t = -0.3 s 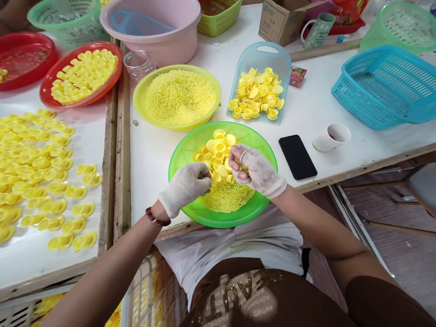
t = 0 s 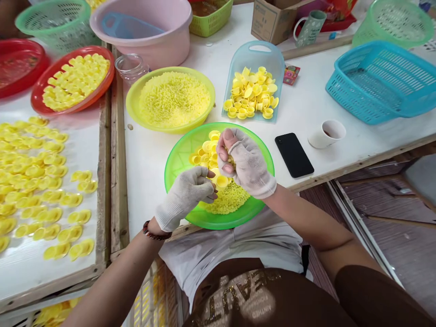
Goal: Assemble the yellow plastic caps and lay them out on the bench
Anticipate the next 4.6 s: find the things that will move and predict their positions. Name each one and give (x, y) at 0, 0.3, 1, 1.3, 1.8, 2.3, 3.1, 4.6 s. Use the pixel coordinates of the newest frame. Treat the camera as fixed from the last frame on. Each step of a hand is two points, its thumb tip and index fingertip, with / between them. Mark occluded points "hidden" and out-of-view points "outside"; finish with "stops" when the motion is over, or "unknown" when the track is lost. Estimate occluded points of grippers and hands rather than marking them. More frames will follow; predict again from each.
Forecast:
yellow plastic cap: hidden (218, 183) (213, 179) (211, 177) outside (14, 261) (35, 255) (35, 255)
handful of small yellow plastic pieces: (231, 161) (224, 167) hidden hidden hidden hidden (236, 166) hidden
left hand: (213, 190)/(213, 177) (219, 190)/(217, 180) (207, 183)/(211, 176) (205, 182)/(206, 173) (12, 264)/(7, 256) (41, 232)/(42, 230) (209, 179)/(213, 180) (210, 181)/(215, 179)
right hand: (223, 127)/(225, 146) (217, 133)/(220, 151) (222, 184)/(217, 188) (227, 181)/(227, 186) (227, 199)/(224, 200) (220, 204)/(226, 196) (222, 140)/(229, 156) (232, 180)/(229, 181)

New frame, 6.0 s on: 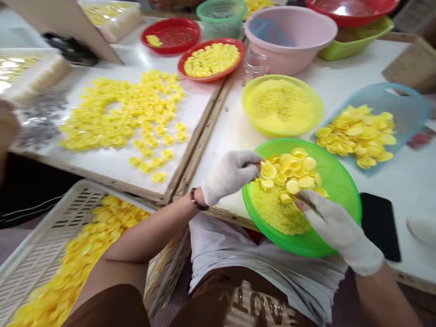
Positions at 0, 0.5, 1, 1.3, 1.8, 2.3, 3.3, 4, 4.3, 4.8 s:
yellow plastic cap: (268, 170) (182, 162) (125, 156) stops
yellow plastic cap: hidden hidden hidden hidden (293, 199) (291, 200) (314, 202) (308, 194) (282, 174) (222, 157)
handful of small yellow plastic pieces: hidden hidden hidden (331, 210) (340, 197) (343, 197) hidden hidden hidden hidden

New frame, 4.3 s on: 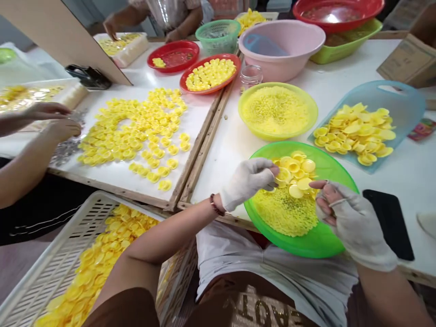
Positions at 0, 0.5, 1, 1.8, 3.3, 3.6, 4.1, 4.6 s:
yellow plastic cap: (279, 175) (220, 162) (184, 153) stops
yellow plastic cap: hidden hidden hidden (322, 201) (319, 190) (319, 192) (319, 190) (315, 188)
left hand: (280, 170)/(279, 172) (179, 153)/(177, 157) (271, 186)/(272, 188) (306, 201)/(301, 198) (300, 189)/(298, 184) (299, 190)/(300, 187) (297, 189)/(299, 186) (302, 187)/(299, 183)
right hand: (324, 188)/(312, 187) (295, 205)/(292, 211) (279, 211)/(282, 213) (354, 161)/(335, 176) (320, 187)/(313, 188) (302, 193)/(308, 190) (302, 193)/(310, 190) (311, 192)/(310, 191)

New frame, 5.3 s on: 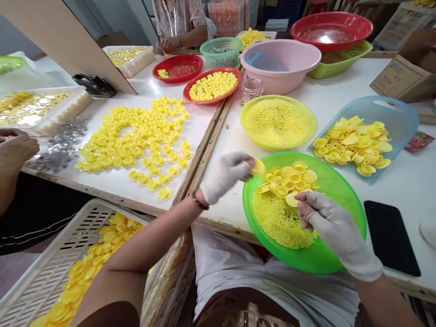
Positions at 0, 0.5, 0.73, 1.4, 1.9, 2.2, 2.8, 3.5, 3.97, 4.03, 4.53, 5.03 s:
yellow plastic cap: (258, 168) (229, 154) (219, 148) (194, 136) stops
yellow plastic cap: hidden hidden hidden (301, 196) (307, 208) (302, 205) (291, 193) (294, 199) (265, 165) (242, 152) (195, 141) (195, 140)
left hand: (254, 164)/(254, 163) (188, 131)/(182, 133) (209, 129)/(206, 135) (320, 192)/(316, 187) (314, 209)/(316, 204) (309, 207)/(313, 199) (302, 194)/(294, 186) (302, 198)/(291, 195) (263, 162)/(260, 161) (239, 148)/(237, 148) (198, 135)/(191, 137) (271, 185)/(272, 189)
right hand: (298, 204)/(295, 200) (291, 212)/(288, 217) (281, 222)/(287, 215) (343, 185)/(333, 194) (359, 175)/(339, 188) (360, 177)/(343, 190) (318, 206)/(314, 204) (303, 203)/(309, 200) (298, 214)/(292, 214) (295, 216)/(288, 215) (287, 216)/(282, 214) (281, 213)/(287, 219)

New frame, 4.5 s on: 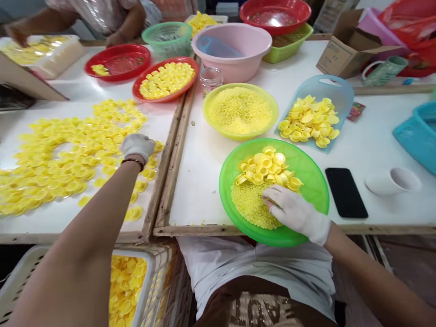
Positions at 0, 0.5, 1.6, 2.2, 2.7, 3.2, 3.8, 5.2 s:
yellow plastic cap: hidden hidden (278, 189) (255, 184) (175, 198) (87, 214) stops
yellow plastic cap: hidden hidden hidden hidden hidden hidden (252, 175) (284, 190)
left hand: (159, 140)/(150, 143) (246, 176)/(247, 181) (273, 188)/(274, 185) (253, 181)/(251, 179) unknown
right hand: (265, 203)/(261, 202) (259, 202)/(266, 206) (292, 175)/(289, 182) (282, 189)/(283, 198) (272, 202)/(272, 205) (259, 212)/(261, 211) (287, 166)/(286, 175) (314, 162)/(309, 172)

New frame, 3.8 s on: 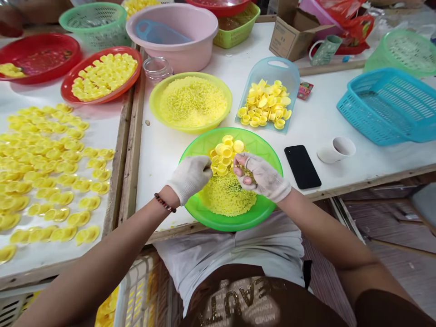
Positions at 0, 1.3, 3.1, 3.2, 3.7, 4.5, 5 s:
yellow plastic cap: (213, 169) (237, 178) hidden hidden hidden hidden hidden
handful of small yellow plastic pieces: (248, 174) hidden (252, 167) (252, 165) (251, 162) (264, 166) hidden
left hand: (209, 168)/(208, 172) (237, 184)/(230, 176) (129, 168)/(134, 168) (208, 165)/(206, 172) (236, 179)/(229, 179) (237, 179)/(231, 180) (236, 175)/(230, 180)
right hand: (234, 155)/(237, 164) (251, 147)/(252, 157) (241, 151)/(245, 160) (244, 150)/(245, 159) (254, 134)/(248, 153) (263, 141)/(260, 158) (248, 166)/(243, 167)

